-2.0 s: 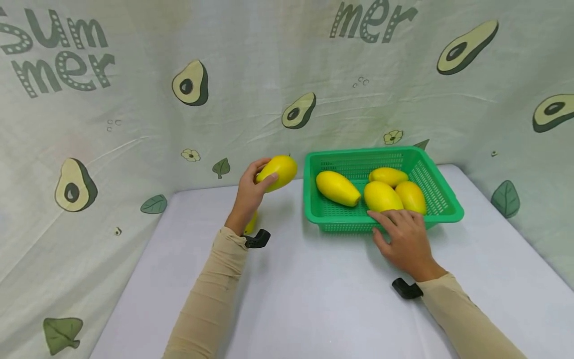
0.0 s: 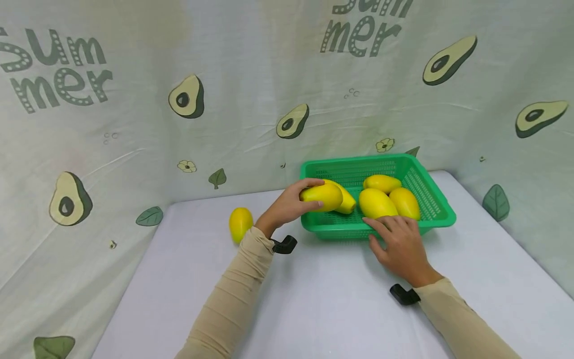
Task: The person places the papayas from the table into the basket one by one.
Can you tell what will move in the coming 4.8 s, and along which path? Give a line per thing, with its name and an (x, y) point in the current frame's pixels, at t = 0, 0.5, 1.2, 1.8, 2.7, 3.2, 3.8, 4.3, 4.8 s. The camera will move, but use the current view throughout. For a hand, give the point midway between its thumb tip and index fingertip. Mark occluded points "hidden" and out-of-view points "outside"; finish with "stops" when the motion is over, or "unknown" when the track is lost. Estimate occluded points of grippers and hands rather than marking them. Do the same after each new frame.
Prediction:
yellow papaya: (321, 197) (329, 199) (338, 202) (333, 218) stops
left hand: (327, 193) (335, 195) (346, 198) (317, 192) (278, 213) (241, 207) (219, 210) (232, 216) (238, 220)

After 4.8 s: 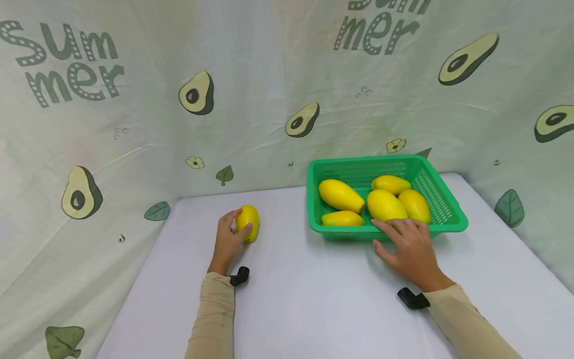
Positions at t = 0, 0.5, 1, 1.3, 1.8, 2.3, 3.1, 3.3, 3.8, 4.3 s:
yellow papaya: (248, 223) (246, 221) (245, 221) (244, 218) (242, 219) (252, 208) (276, 183) (284, 176) (309, 168) (323, 161)
left hand: (245, 219) (248, 221) (246, 221) (244, 220) (241, 219) (250, 206) (278, 178) (287, 171) (314, 163) (329, 156)

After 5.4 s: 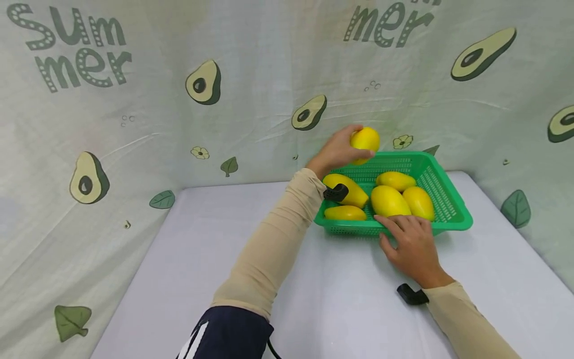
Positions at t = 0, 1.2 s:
yellow papaya: (364, 145) (370, 175)

